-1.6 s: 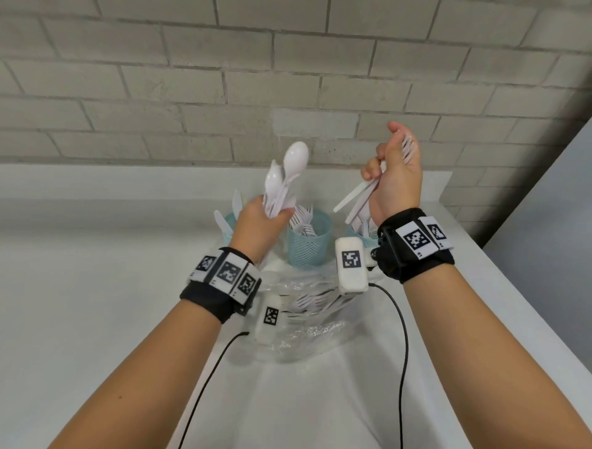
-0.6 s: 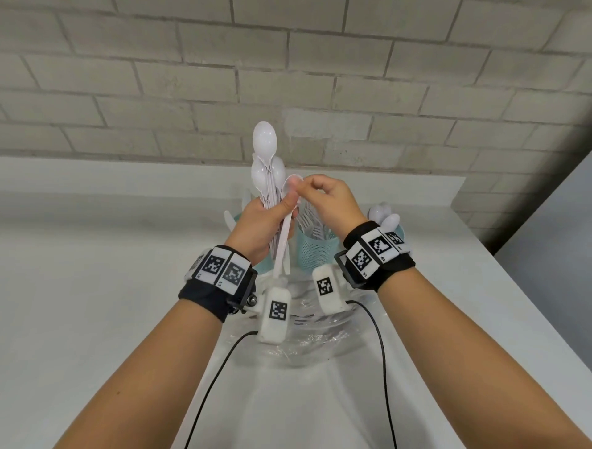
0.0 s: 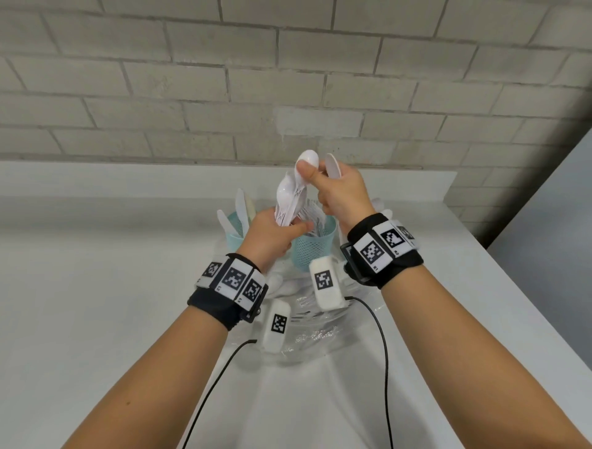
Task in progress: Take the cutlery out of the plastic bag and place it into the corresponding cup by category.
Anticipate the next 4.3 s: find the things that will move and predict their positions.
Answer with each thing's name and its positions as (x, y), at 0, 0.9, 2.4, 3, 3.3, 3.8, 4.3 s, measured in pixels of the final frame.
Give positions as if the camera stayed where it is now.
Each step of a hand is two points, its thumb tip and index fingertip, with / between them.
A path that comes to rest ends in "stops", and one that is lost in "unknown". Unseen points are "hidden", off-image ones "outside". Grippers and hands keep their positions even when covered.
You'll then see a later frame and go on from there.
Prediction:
bunch of plastic cutlery, mostly knives: (289, 206) (290, 216) (284, 203) (293, 210) (293, 214) (303, 199) (239, 158)
bunch of white plastic spoons: (331, 176) (326, 193) (329, 207) (336, 206) (337, 211) (357, 191) (402, 189)
left hand: (312, 222)/(296, 224) (319, 221)/(312, 226) (288, 195)/(296, 213) (316, 212)/(317, 215) (315, 213)/(323, 220) (320, 196)/(325, 206) (258, 138)/(252, 165)
right hand: (302, 162)/(310, 170) (295, 196)/(299, 198) (330, 170)/(330, 172) (312, 183)/(320, 173) (315, 186)/(320, 178) (352, 166)/(356, 166) (396, 168)/(404, 157)

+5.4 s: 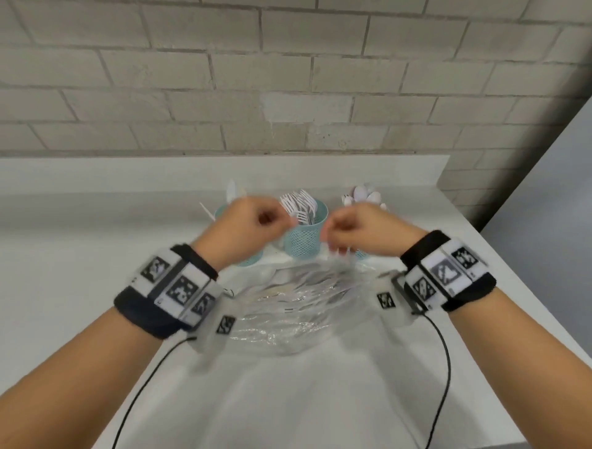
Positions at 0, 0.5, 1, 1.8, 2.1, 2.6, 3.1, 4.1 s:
clear plastic bag: (298, 305) (309, 307) (306, 310) (316, 302) (324, 295) (328, 288) stops
large bunch of mixed plastic cutlery: (298, 294) (298, 294) (305, 310) (318, 302) (331, 298) (335, 284) (337, 287) (340, 289)
left hand: (296, 220)/(289, 229) (280, 318)/(281, 281) (292, 341)/(279, 305) (320, 330)/(296, 289) (327, 326)/(313, 279) (327, 312)/(321, 276) (344, 297)/(323, 292) (341, 298)/(321, 286)
right hand: (326, 237)/(321, 242) (351, 290)/(341, 288) (324, 314)/(325, 309) (351, 282)/(342, 273) (356, 287)/(333, 271) (367, 275)/(348, 250) (370, 280)/(345, 257) (375, 283)/(353, 251)

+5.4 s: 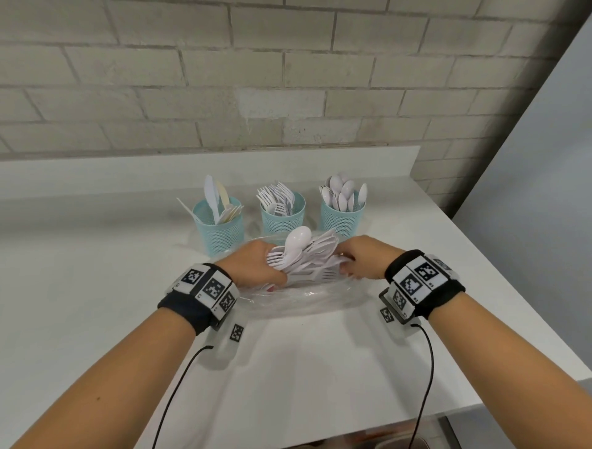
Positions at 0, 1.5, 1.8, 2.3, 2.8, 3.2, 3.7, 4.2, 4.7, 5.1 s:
clear plastic bag: (301, 289) (265, 277) stops
large bunch of mixed plastic cutlery: (301, 256) (252, 133) (210, 119) (251, 175) (265, 191) (266, 193) (259, 187) (244, 181) (189, 149) (239, 179)
bunch of white plastic forks: hidden hidden (286, 198) (318, 157) (304, 149) (305, 149) (296, 156) (295, 160) (331, 128) (291, 254)
left hand: (282, 282)/(284, 273) (275, 149)/(277, 134) (235, 135)/(243, 118) (271, 200)/(280, 184) (284, 217)/(288, 203) (284, 214)/(285, 200) (276, 212)/(283, 198) (263, 208)/(264, 192) (221, 161)/(210, 157) (247, 209)/(242, 198)
right hand: (344, 264)/(333, 260) (263, 238)/(252, 214) (289, 226)/(273, 208) (298, 161)/(293, 162) (286, 153)/(281, 165) (291, 159)/(296, 173) (275, 156)/(275, 185) (295, 144)/(272, 148) (318, 126)/(306, 116) (292, 259)/(304, 259)

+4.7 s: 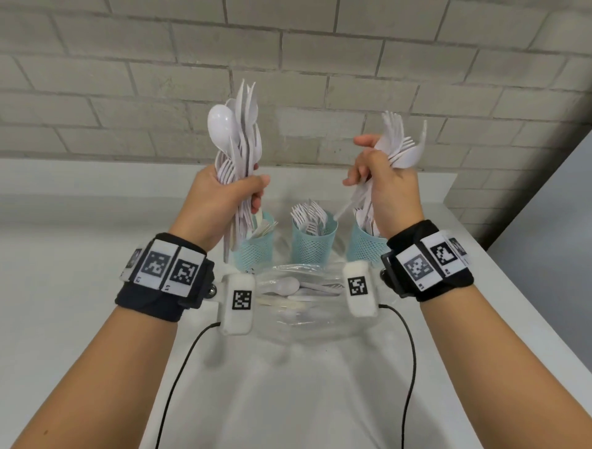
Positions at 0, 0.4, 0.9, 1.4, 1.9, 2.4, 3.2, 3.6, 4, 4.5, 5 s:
large bunch of mixed plastic cutlery: (239, 167) (280, 198) (338, 266) (337, 260) (273, 186) (258, 188) (265, 191) (275, 204) (281, 212) (297, 219) (308, 219)
bunch of white plastic forks: (387, 159) (321, 276) (329, 309) (336, 300) (382, 156) (341, 193) (305, 215) (314, 218) (314, 218) hidden hidden
small bunch of white plastic spoons: hidden hidden hidden hidden hidden hidden hidden hidden (310, 206) (329, 187) (343, 179)
left hand: (266, 180)/(257, 176) (284, 228)/(281, 216) (323, 268)/(319, 263) (317, 270)/(318, 256) (284, 210)/(279, 198) (274, 208)/(266, 196) (284, 211)/(280, 201) (295, 221)/(296, 214) (299, 234)/(309, 225) (318, 237)/(311, 228) (331, 223)/(326, 218)
right hand: (366, 153)/(356, 143) (321, 280)/(333, 281) (323, 313)/(330, 307) (334, 305)/(338, 304) (353, 141)/(348, 139) (318, 191)/(321, 191) (299, 198)/(307, 185) (305, 164)/(297, 165) (318, 168)/(313, 163) (301, 182)/(316, 173) (329, 178)/(329, 165)

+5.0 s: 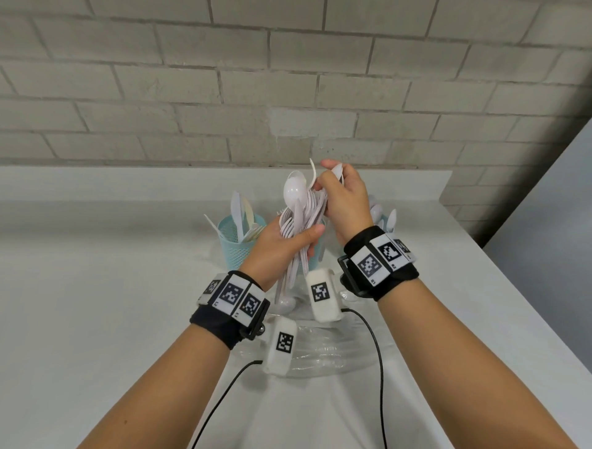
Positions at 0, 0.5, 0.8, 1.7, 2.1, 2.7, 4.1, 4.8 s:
large bunch of mixed plastic cutlery: (298, 222) (294, 219) (292, 217) (288, 219) (290, 223) (303, 224) (284, 228) (263, 227)
small bunch of white plastic spoons: (333, 181) (379, 172) (404, 173) (397, 174) (376, 207) hidden hidden hidden
small bunch of white plastic forks: hidden hidden hidden hidden hidden (325, 181) (372, 156) (348, 169)
left hand: (321, 226)/(316, 221) (312, 217)/(312, 217) (311, 221)/(307, 220) (308, 226)/(301, 222) (310, 229)/(304, 225) (325, 233)/(318, 226) (305, 231)/(302, 227) (285, 221)/(280, 225)
right hand: (319, 180)/(318, 167) (381, 133)/(384, 130) (396, 148)/(406, 142) (377, 152)/(394, 156) (363, 189)/(368, 199) (318, 186)/(312, 192) (358, 141)/(358, 143) (346, 152)/(342, 151)

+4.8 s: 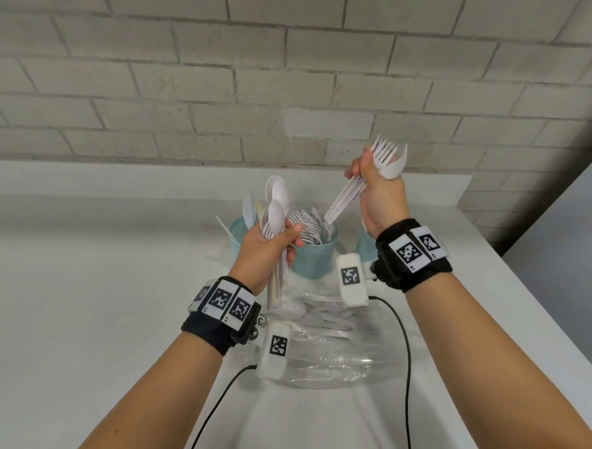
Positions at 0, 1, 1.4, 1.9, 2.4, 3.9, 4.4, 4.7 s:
large bunch of mixed plastic cutlery: (276, 231) (286, 221) (293, 225) (301, 231) (301, 241) (303, 236) stops
small bunch of white plastic forks: (367, 176) (318, 223) (330, 229) (330, 229) (330, 229) (330, 229) (330, 229) hidden
few white plastic spoons: hidden hidden (308, 197) (359, 190) (358, 181) (405, 213) (400, 215) (397, 217)
left hand: (298, 226)/(292, 230) (308, 225)/(300, 226) (317, 224)/(310, 226) (322, 234)/(311, 238) (324, 247)/(317, 242) (322, 241)/(314, 230) (335, 239)/(324, 226) (335, 242)/(324, 226)
right hand: (364, 156)/(360, 155) (320, 199)/(312, 205) (304, 188)/(300, 204) (330, 167)/(326, 173) (360, 161)/(360, 161) (394, 202)/(397, 200) (364, 180)/(362, 176) (306, 209)/(307, 205)

